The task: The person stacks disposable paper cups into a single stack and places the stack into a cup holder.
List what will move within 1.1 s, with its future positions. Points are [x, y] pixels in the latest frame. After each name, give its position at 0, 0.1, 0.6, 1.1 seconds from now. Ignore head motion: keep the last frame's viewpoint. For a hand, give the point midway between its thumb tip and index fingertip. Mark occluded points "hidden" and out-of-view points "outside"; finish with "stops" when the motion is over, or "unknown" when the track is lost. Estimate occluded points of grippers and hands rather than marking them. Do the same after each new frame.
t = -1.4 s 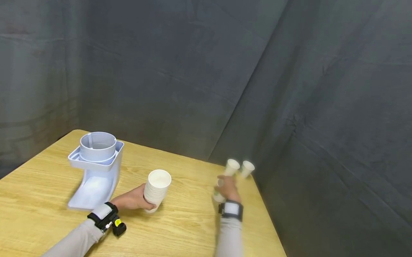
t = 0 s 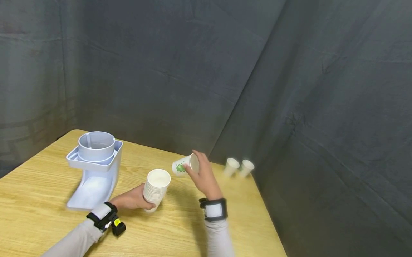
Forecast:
white paper cup with green print: hidden [183, 164] [167, 166] [163, 172]

